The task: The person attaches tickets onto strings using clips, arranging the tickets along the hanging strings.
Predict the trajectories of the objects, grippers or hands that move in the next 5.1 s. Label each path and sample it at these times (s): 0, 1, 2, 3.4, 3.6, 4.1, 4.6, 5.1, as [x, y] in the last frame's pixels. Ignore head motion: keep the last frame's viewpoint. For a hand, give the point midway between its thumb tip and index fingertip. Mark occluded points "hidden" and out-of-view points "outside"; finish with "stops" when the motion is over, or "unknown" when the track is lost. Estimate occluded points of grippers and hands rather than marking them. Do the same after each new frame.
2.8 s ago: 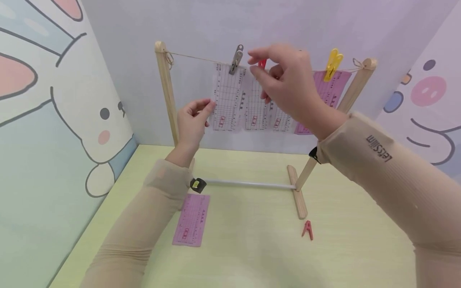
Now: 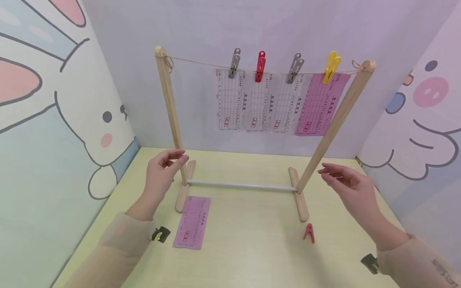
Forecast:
left hand: [184, 155] [182, 173] [181, 193] [181, 216] [181, 217] [181, 222] stops
right hand: [324, 174] [326, 195] [321, 213] [319, 223] [318, 224] [314, 229] [309, 233] [310, 237]

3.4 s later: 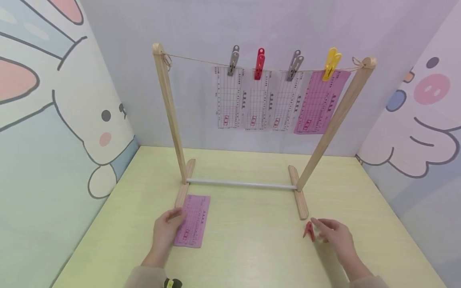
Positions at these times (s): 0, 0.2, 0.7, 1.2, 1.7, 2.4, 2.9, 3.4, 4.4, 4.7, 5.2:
pink paper ticket: [192, 221] [192, 221] [192, 221] [194, 221] [194, 221] [194, 222] [193, 224] [193, 223] [196, 214] [194, 208] [189, 194]
red clip: [309, 230] [309, 230] [309, 230] [309, 229] [308, 229] [307, 230] [308, 231] [303, 221] [297, 214] [299, 212] [296, 209]
left hand: [180, 215] [181, 216] [181, 220] [182, 224] [181, 223] [180, 223] [182, 227] [182, 224] [183, 219] [180, 213] [174, 198]
right hand: [319, 222] [318, 223] [314, 227] [309, 231] [309, 235] [310, 236] [313, 237] [310, 227] [305, 215] [308, 212] [303, 208]

